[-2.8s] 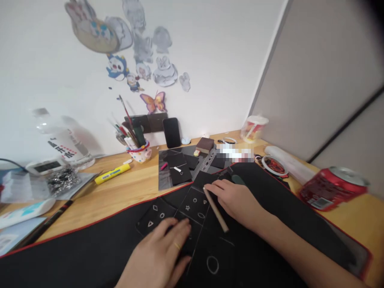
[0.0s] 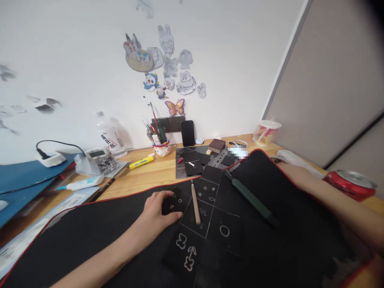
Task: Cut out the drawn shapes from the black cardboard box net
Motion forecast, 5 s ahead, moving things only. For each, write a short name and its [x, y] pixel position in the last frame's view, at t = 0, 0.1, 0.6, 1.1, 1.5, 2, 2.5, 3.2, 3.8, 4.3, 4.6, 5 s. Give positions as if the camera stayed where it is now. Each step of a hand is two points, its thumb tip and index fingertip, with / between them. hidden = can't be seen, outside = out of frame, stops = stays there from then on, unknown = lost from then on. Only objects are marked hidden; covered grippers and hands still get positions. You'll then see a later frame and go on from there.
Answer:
black cardboard box net: [198, 218] [198, 218] [200, 218] [204, 218] [197, 196] [183, 169] [185, 171] [191, 186] [196, 184] [198, 183] [196, 183] [195, 180]
black-handled scissors: hidden hidden [282, 149] [205, 189] [224, 169] [214, 184] [212, 185] [213, 194] [222, 194] [224, 193] [222, 194] [221, 193]
left hand: [178, 211]/[174, 193] [176, 219]/[171, 197] [173, 226]/[174, 220] [203, 213]/[204, 213] [199, 209]/[201, 202] [180, 176]/[185, 176] [175, 176]/[180, 178] [178, 184]/[187, 186] [180, 183]/[188, 184] [179, 182]/[195, 172] [179, 182]/[189, 179] [181, 181]/[187, 181]

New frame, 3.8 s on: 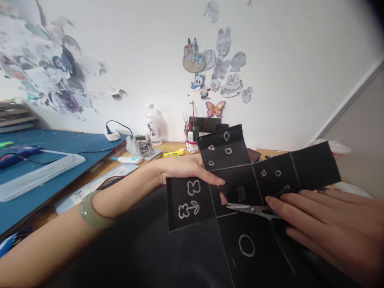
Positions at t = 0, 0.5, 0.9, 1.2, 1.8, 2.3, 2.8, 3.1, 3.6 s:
black cardboard box net: [235, 190] [237, 190] [235, 190] [234, 187] [236, 193] [230, 211] [221, 208] [211, 173] [208, 166]
black-handled scissors: [261, 211] [264, 211] [262, 211] [263, 210] [261, 211] [251, 228] [258, 219] [252, 205] [235, 189]
left hand: [224, 184]/[231, 188] [225, 183]/[242, 178] [224, 183]/[234, 183] [223, 183]/[229, 185] [230, 188]/[240, 185] [229, 204]/[232, 209] [221, 198]/[219, 208] [215, 177]/[214, 176] [210, 172]/[208, 166]
right hand: [294, 220]/[268, 208] [300, 224]/[268, 212] [296, 220]/[270, 208] [297, 216]/[272, 203] [299, 216]/[268, 203] [278, 224]/[266, 231] [273, 231]/[260, 210] [249, 215]/[249, 202] [254, 196]/[243, 183]

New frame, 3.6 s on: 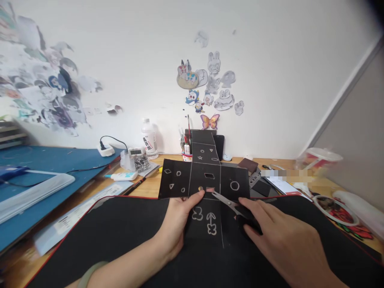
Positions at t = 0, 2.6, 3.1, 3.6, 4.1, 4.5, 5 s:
black cardboard box net: [206, 182] [217, 207] [216, 198] [216, 194] [218, 197] [217, 198] [220, 200]
black-handled scissors: [235, 208] [263, 214] stops
left hand: [207, 191]/[206, 183] [202, 218]/[207, 211] [203, 209]/[209, 201] [207, 210]/[214, 200] [208, 213]/[214, 198] [207, 217]/[211, 202] [208, 218]/[213, 204]
right hand: [255, 216]/[242, 201] [324, 229]/[272, 211] unknown

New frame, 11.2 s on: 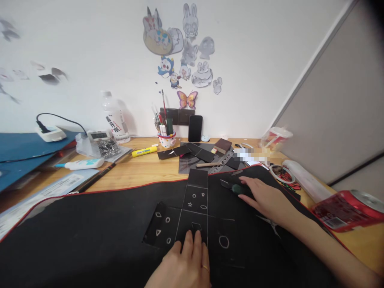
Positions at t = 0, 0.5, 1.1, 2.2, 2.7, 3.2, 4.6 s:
black cardboard box net: [193, 228] [194, 216] [195, 214] [191, 232] [190, 229] [195, 180] [196, 195]
beige pen-style craft knife: [208, 166] [208, 166] [210, 165] [243, 189] [240, 206] hidden [239, 196]
dark green utility knife: [241, 190] [245, 192] [252, 196] stops
left hand: [204, 266]/[204, 246] [210, 259]/[208, 225] [211, 259]/[207, 225] [169, 218]/[167, 214] [166, 229]/[165, 216] [190, 198]/[182, 207] [204, 239]/[208, 226]
right hand: [244, 191]/[241, 180] [251, 196]/[249, 184] [217, 162]/[218, 158] [213, 186]/[219, 194] [217, 200]/[228, 204] unknown

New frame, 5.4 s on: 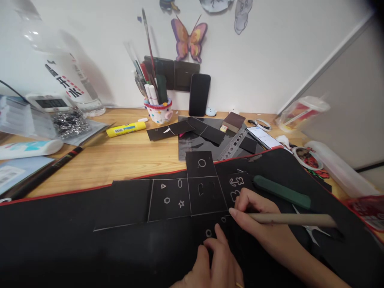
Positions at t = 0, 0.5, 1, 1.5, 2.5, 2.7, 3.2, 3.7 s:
beige pen-style craft knife: [285, 218] [284, 213] [291, 219] [287, 210] [267, 195] [264, 197] [266, 199] [266, 206]
left hand: [227, 265]/[223, 238] outside/[243, 275] unknown
right hand: [231, 208]/[246, 218] [230, 206]/[245, 217] [232, 210]/[241, 211] [230, 201]/[243, 215] [228, 207]/[239, 213] [224, 209]/[235, 213] [226, 208]/[238, 214] [224, 211]/[235, 217]

